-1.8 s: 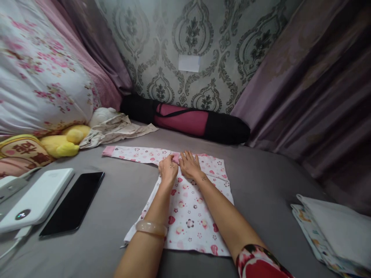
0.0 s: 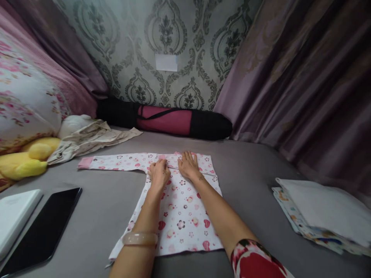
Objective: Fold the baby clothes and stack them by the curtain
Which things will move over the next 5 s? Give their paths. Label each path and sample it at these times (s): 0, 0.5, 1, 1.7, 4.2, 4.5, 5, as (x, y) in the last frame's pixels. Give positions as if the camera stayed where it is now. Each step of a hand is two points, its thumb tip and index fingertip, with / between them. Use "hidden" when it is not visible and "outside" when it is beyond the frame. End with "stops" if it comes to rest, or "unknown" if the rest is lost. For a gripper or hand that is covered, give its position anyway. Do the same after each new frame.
white baby shirt with pink print: (179, 198) (179, 198) (179, 198) (179, 198) hidden hidden (187, 195)
left hand: (165, 166)/(168, 161) (167, 167)/(169, 163) (167, 167)/(169, 163) (156, 160)/(158, 154) unknown
right hand: (179, 159)/(183, 153) (187, 159)/(190, 152) (199, 158)/(202, 152) (186, 159)/(189, 153) (149, 165)/(152, 155) (150, 165)/(153, 155) (148, 168)/(149, 156)

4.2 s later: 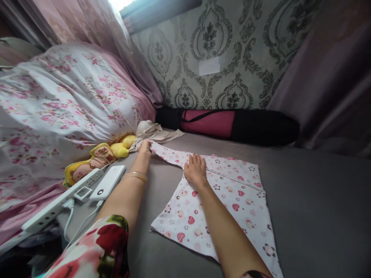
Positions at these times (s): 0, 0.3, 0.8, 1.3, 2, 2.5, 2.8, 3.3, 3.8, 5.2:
right hand: (187, 163)/(191, 155) (187, 163)/(191, 155) (185, 166)/(187, 156) (202, 155)/(197, 154) (228, 152)/(226, 158) (242, 165)/(241, 163) (250, 171)/(248, 164) (223, 163)/(222, 156) (214, 161)/(219, 157) (233, 168)/(242, 162)

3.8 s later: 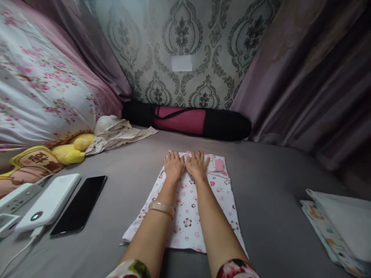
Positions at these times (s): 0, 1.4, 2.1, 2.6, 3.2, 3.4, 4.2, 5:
left hand: (183, 158)/(178, 152) (177, 164)/(173, 155) (176, 197)/(174, 183) (174, 195)/(170, 181) (175, 195)/(170, 180) (175, 194)/(168, 179) (159, 188)/(156, 170) (171, 192)/(170, 182)
right hand: (189, 156)/(193, 152) (205, 161)/(212, 155) (204, 162)/(208, 155) (195, 162)/(200, 155) (178, 161)/(182, 154) (166, 160)/(170, 152) (156, 162)/(162, 155) (187, 157)/(191, 152)

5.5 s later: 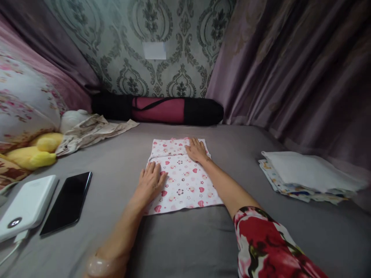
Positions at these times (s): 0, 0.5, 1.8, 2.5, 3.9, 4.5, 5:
white baby shirt with pink print: (179, 174) (179, 174) (183, 178) (180, 161) (180, 150) stops
left hand: (165, 173)/(161, 165) (170, 177)/(161, 165) (137, 213)/(150, 207) (147, 161)/(146, 164) (153, 138)/(149, 140) (150, 157)/(148, 151) (160, 155)/(159, 148)
right hand: (186, 146)/(190, 139) (188, 177)/(187, 163) (226, 204)/(214, 202) (216, 161)/(212, 161) (204, 139)/(206, 143) (208, 155)/(209, 155) (204, 149)/(206, 147)

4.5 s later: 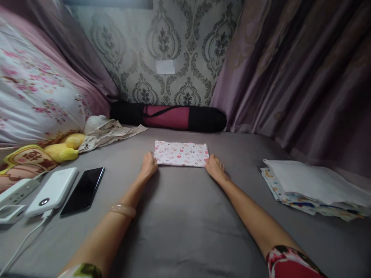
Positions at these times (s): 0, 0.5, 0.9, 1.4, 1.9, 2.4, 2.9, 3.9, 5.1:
left hand: (155, 158)/(153, 153) (163, 157)/(163, 151) (164, 161)/(164, 156) (161, 160)/(162, 155) (162, 161)/(162, 156) (161, 161)/(161, 155) (161, 160)/(161, 155) (159, 159)/(160, 154) (154, 155)/(156, 151)
right hand: (209, 159)/(210, 160) (205, 154)/(207, 152) (193, 150)/(197, 144) (193, 150)/(197, 145) (185, 152)/(187, 146) (177, 149)/(180, 144) (175, 150)/(179, 145) (161, 149)/(164, 143) (157, 151)/(160, 145)

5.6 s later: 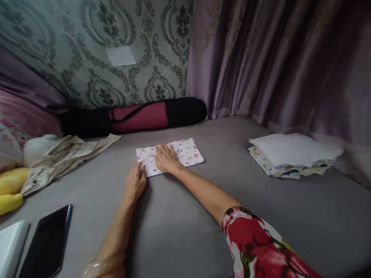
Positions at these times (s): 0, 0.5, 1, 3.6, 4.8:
left hand: (144, 170)/(144, 163) (147, 171)/(145, 164) (147, 172)/(145, 165) (147, 172)/(144, 166) (153, 164)/(150, 166)
right hand: (154, 157)/(155, 148) (164, 156)/(165, 148) (172, 152)/(174, 145) outside/(287, 264) (184, 145)/(187, 140)

